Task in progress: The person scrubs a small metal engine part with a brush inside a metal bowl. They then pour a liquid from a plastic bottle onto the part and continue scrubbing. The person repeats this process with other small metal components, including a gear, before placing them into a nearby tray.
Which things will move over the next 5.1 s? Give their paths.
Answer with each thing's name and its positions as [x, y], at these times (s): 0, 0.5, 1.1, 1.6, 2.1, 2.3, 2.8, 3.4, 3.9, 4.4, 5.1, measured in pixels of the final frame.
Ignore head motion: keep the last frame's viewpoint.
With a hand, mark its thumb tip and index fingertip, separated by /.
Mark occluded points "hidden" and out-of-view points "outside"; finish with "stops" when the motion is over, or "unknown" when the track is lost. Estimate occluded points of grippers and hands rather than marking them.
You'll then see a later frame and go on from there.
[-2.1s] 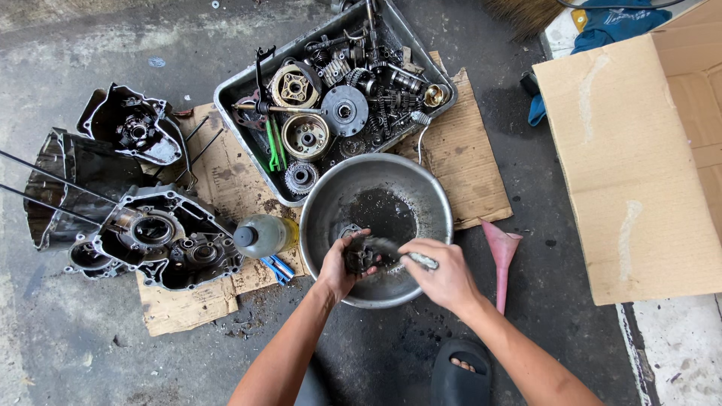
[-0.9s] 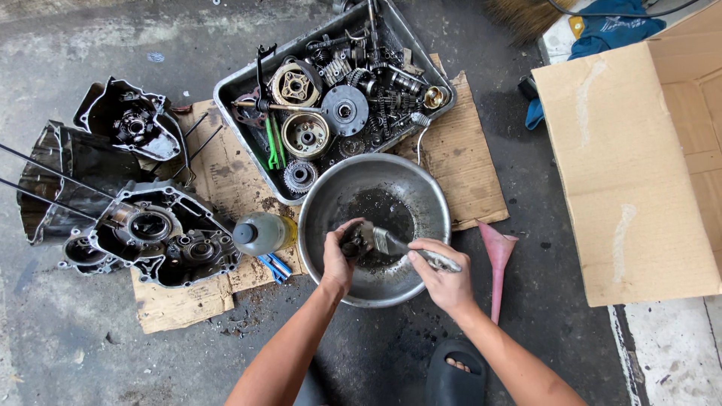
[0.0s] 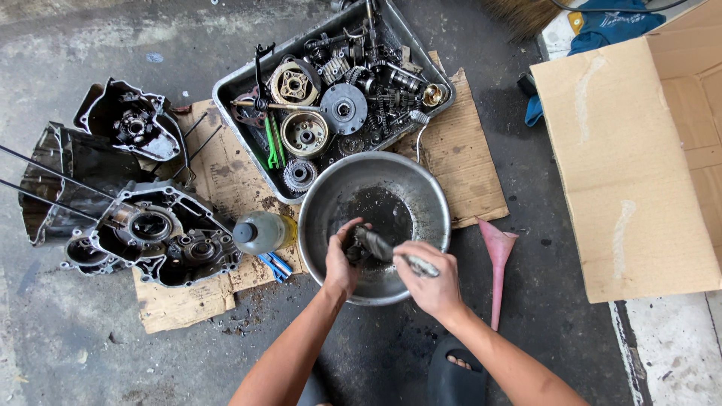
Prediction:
small round metal engine cover: [357, 248] [353, 244] [380, 238] [387, 238] [352, 248] [359, 256] [378, 271] stops
blue utility knife: [272, 264] [272, 264] [228, 253] [264, 301] [420, 293] [420, 285] [418, 295] [419, 304] [419, 303] [453, 254] [428, 281]
left hand: [343, 237]/[358, 223] [340, 230]/[350, 229] [372, 256]/[382, 232] [383, 268]/[398, 243] [366, 256]/[359, 228] [374, 289]/[364, 234] [392, 304]/[383, 251] [387, 280]/[379, 255] [372, 266]/[380, 261] [368, 266]/[379, 261] [364, 263]/[365, 261]
right hand: [400, 266]/[392, 261] [415, 288]/[401, 270] [269, 280]/[265, 275] [309, 328]/[308, 317] [425, 291]/[419, 306] [428, 301]/[420, 273] [428, 313]/[422, 292] [425, 318]/[420, 302] [424, 316]/[421, 304] [456, 269]/[455, 256] [430, 296]/[428, 283]

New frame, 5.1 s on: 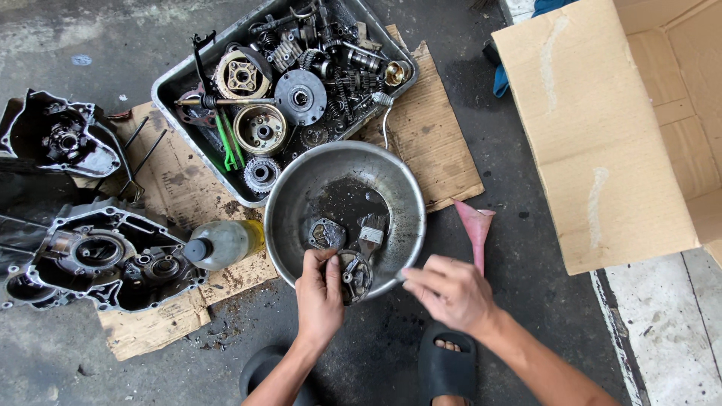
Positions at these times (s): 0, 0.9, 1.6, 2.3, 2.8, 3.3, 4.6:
small round metal engine cover: [352, 276] [353, 271] [354, 270] [359, 273] [356, 275] [355, 276] [339, 267]
blue utility knife: [403, 276] [401, 276] [392, 293] [398, 292] [396, 293] [396, 291] [419, 304]
left hand: [335, 264]/[336, 261] [333, 259]/[335, 258] [337, 258]/[339, 254] [342, 261]/[344, 261] [342, 261]/[343, 262] [341, 263]/[342, 264] [316, 257]/[340, 244]
right hand: [407, 291]/[404, 279] [408, 287]/[403, 277] [400, 305]/[394, 294] [407, 303]/[403, 293] [404, 306]/[400, 296] [404, 303]/[400, 294] [420, 308]/[407, 311]

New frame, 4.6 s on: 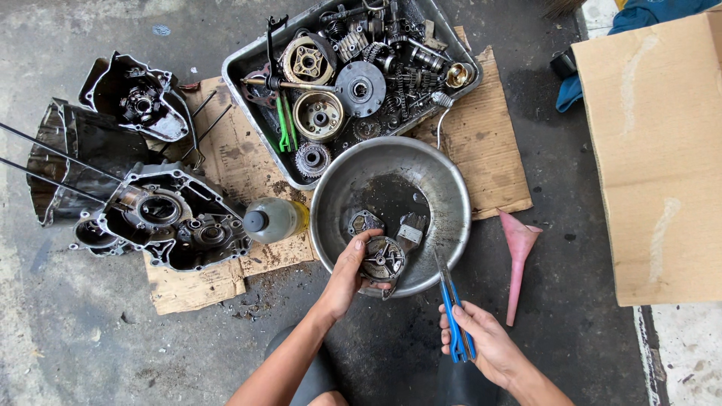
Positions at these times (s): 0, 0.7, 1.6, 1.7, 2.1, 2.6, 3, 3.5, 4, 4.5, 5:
small round metal engine cover: [381, 259] [397, 265] [418, 268] [417, 267] [418, 266] [414, 272] [413, 277] [408, 278] [405, 286] [399, 275] [357, 254]
blue utility knife: [452, 309] [466, 289] [462, 270] [462, 269] [467, 266] [460, 276] [457, 277] [443, 259] [438, 257] [430, 245] [389, 213]
left hand: [362, 246]/[383, 237] [388, 281]/[396, 252] [396, 268]/[396, 268] [398, 267]/[397, 268] [380, 256]/[383, 250] [398, 267]/[394, 275] [395, 272]/[385, 286] [408, 268]/[409, 261] [398, 273]/[396, 269] [384, 266]/[380, 268] [351, 251]/[343, 251]
right hand: [453, 313]/[439, 313] [446, 301]/[454, 304] [435, 276]/[444, 281] [434, 275]/[445, 280] [437, 275]/[453, 278] [431, 283]/[441, 287] [430, 285]/[439, 291] [428, 276]/[431, 274] [422, 275]/[433, 279] [419, 269]/[421, 250] [407, 244]/[410, 217]

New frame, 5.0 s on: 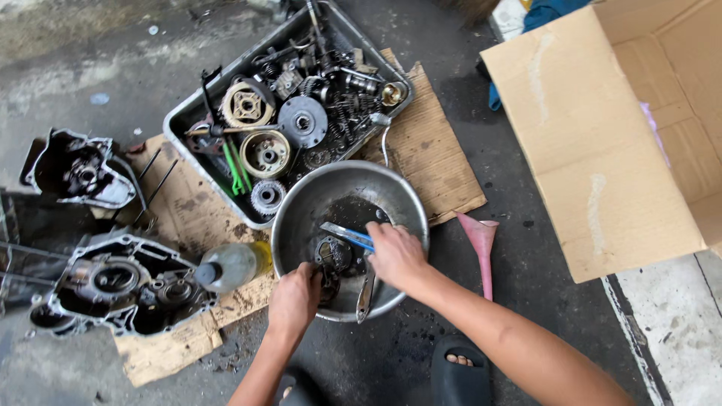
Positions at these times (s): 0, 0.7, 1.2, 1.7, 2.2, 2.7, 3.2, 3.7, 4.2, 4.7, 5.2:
small round metal engine cover: [325, 284] [327, 289] [340, 276] [337, 302] [320, 295] [343, 297] [360, 284] [351, 280] [325, 274] stops
translucent plastic bottle with dark cap: [233, 266] [233, 266] [233, 266] [214, 288] [329, 257] [431, 264] [446, 288] [440, 305] [429, 309] [430, 313] [435, 304]
left hand: [318, 283]/[311, 284] [321, 288]/[314, 286] [326, 292]/[328, 276] [335, 325]/[332, 306] [333, 315]/[327, 272] [331, 278]/[351, 275] [348, 267]/[370, 267] [335, 271]/[365, 258] [310, 263]/[345, 257] [312, 267]/[346, 257] [311, 263]/[346, 251]
right hand: [369, 265]/[367, 238] outside [301, 303]/[292, 306] [212, 270]/[219, 286] [334, 304]/[326, 252] [418, 284]/[441, 244] [409, 315]/[448, 246] [403, 333]/[437, 255] [389, 342]/[419, 255] [390, 339]/[428, 249] [397, 337]/[437, 239]

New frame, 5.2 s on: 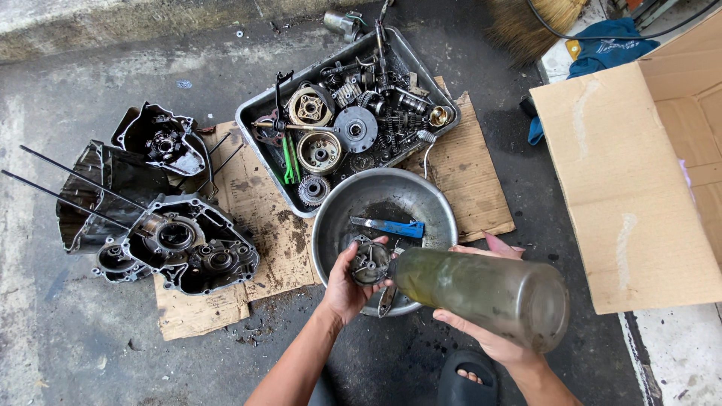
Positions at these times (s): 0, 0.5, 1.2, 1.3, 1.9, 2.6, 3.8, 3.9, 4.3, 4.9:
translucent plastic bottle with dark cap: [479, 291] [485, 292] [477, 311] [474, 309] [482, 310] [489, 306] [486, 312] [489, 306] [481, 305] [491, 300]
left hand: [357, 249]/[388, 245] [359, 238]/[373, 231] [358, 240]/[389, 242] [358, 238]/[389, 240] [353, 240]/[390, 243] [358, 243]/[393, 248] [367, 247]/[401, 249] [366, 243]/[396, 245] [355, 242]/[382, 245] [386, 263]/[370, 250]
right hand: [436, 319]/[486, 238] [436, 314]/[468, 251] [469, 273]/[450, 270] [469, 270]/[451, 268] [438, 322]/[471, 245] [459, 294]/[482, 239] [495, 242]/[451, 268] [487, 247]/[459, 258] [482, 258]/[458, 258] [440, 323]/[482, 236]

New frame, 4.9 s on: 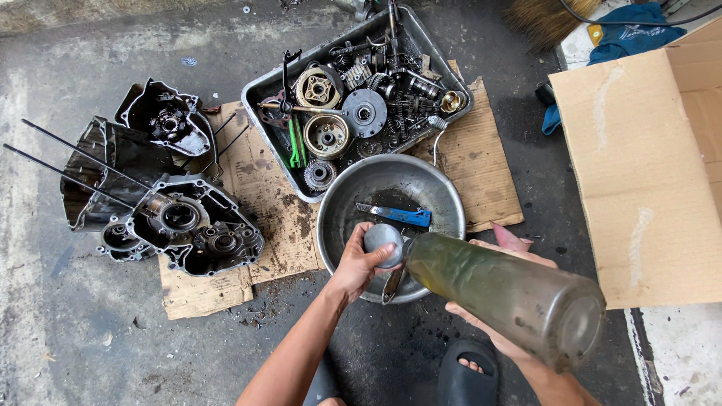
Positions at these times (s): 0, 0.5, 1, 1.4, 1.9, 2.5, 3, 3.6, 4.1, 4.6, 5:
small round metal engine cover: [384, 245] [393, 241] [394, 243] [390, 244] [373, 244] [373, 248] [373, 254] [387, 269] [392, 271] [384, 254] [380, 261]
translucent plastic bottle with dark cap: [503, 293] [514, 287] [514, 278] [511, 275] [513, 278] [499, 285] [508, 278] [536, 267] [502, 303] [505, 307] [507, 308]
left hand: [392, 252]/[376, 239] [385, 238]/[386, 235] [376, 235]/[393, 238] [391, 251]/[392, 239] [357, 230]/[371, 231] [353, 229]/[406, 246] [362, 235]/[396, 239] [378, 246]/[416, 254] [373, 251]/[414, 262] [399, 259]/[379, 236] [369, 239]/[401, 250]
right hand: [447, 315]/[495, 228] [460, 311]/[491, 238] [475, 306]/[501, 233] [464, 296]/[497, 234] [465, 305]/[501, 235] [454, 313]/[476, 273] [469, 303]/[513, 238] [556, 289]/[512, 239] [459, 326]/[491, 265] [455, 326]/[491, 270] [456, 327]/[494, 265]

